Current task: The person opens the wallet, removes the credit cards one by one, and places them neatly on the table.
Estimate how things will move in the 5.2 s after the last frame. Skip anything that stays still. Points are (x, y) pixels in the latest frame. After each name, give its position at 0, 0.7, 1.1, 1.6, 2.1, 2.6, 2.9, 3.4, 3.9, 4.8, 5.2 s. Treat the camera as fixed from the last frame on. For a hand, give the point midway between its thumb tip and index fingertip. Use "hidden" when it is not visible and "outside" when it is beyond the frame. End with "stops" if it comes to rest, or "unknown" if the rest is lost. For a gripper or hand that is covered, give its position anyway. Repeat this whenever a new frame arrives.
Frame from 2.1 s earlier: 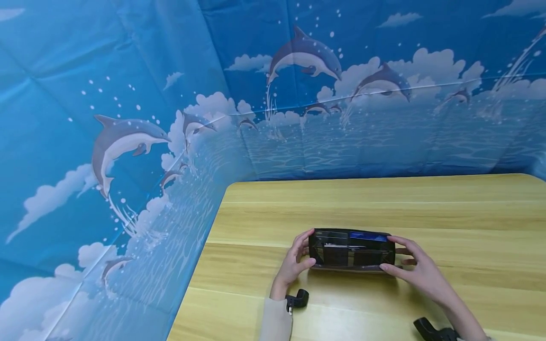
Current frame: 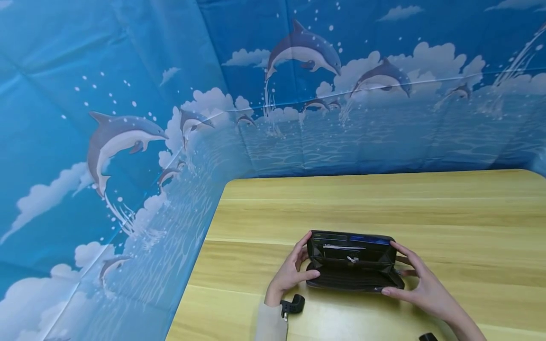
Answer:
right hand: (396, 262) (392, 253) (373, 243) (347, 245) (351, 239) stops

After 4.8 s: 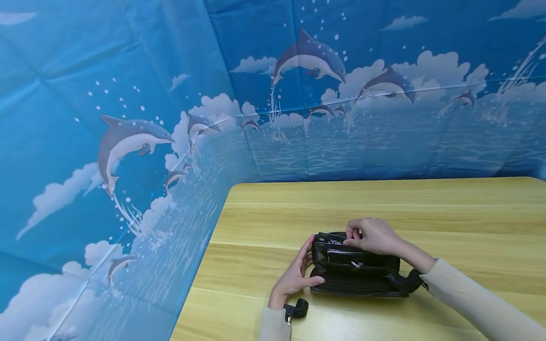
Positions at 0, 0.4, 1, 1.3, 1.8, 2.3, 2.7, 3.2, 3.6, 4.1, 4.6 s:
black VIP card: (336, 240) (336, 240) (336, 238) (335, 237) (336, 235) (338, 233) (341, 230) (345, 225) (352, 222) (371, 215) (389, 215)
right hand: (356, 243) (357, 245) (357, 241) (357, 237) (356, 234) (358, 231) (361, 226) (366, 222) (372, 218) (392, 211) (411, 212)

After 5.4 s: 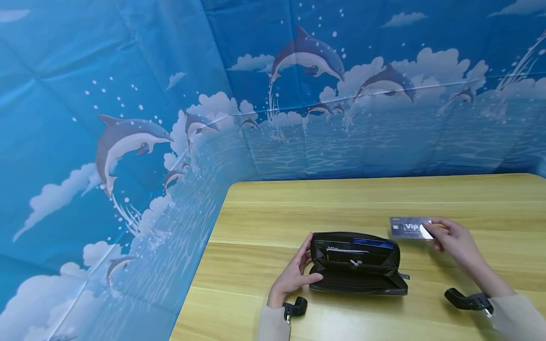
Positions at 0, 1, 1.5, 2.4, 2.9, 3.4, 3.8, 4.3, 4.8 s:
black VIP card: (412, 228) (422, 240) stops
right hand: (433, 224) (443, 234) (442, 238) (444, 245) (446, 246) (445, 246) (445, 245) (434, 238) (399, 237)

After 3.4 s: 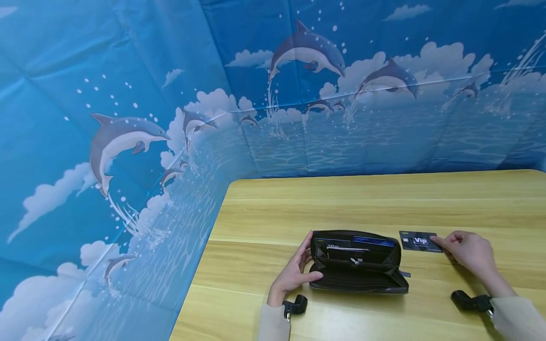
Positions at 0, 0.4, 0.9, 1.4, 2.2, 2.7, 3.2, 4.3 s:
right hand: (447, 245) (447, 243) (436, 236) (401, 236) (387, 242) stops

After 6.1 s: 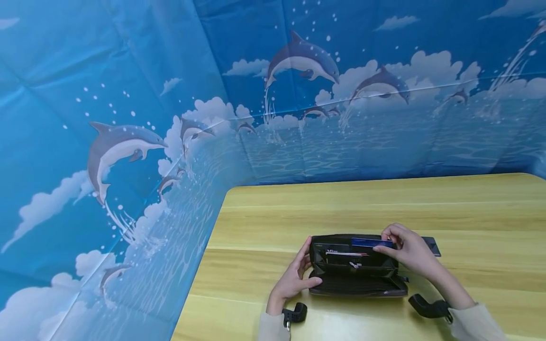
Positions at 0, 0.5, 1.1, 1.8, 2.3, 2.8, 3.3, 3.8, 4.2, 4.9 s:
blue VIP card: (372, 243) (372, 244) (373, 244) (373, 243) (372, 240) (372, 238) (373, 236) (373, 236) (375, 233) (387, 227)
right hand: (387, 246) (387, 247) (387, 246) (388, 245) (390, 242) (390, 240) (390, 239) (390, 239) (392, 236) (403, 224)

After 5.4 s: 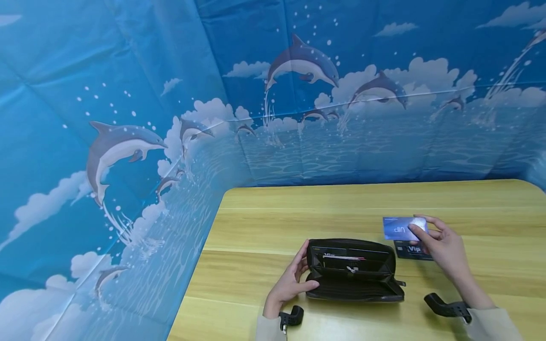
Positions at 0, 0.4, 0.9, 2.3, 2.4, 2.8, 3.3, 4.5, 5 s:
blue VIP card: (405, 228) (418, 234) (440, 242) (460, 251) stops
right hand: (420, 221) (434, 225) (456, 229) (484, 242) (484, 244) stops

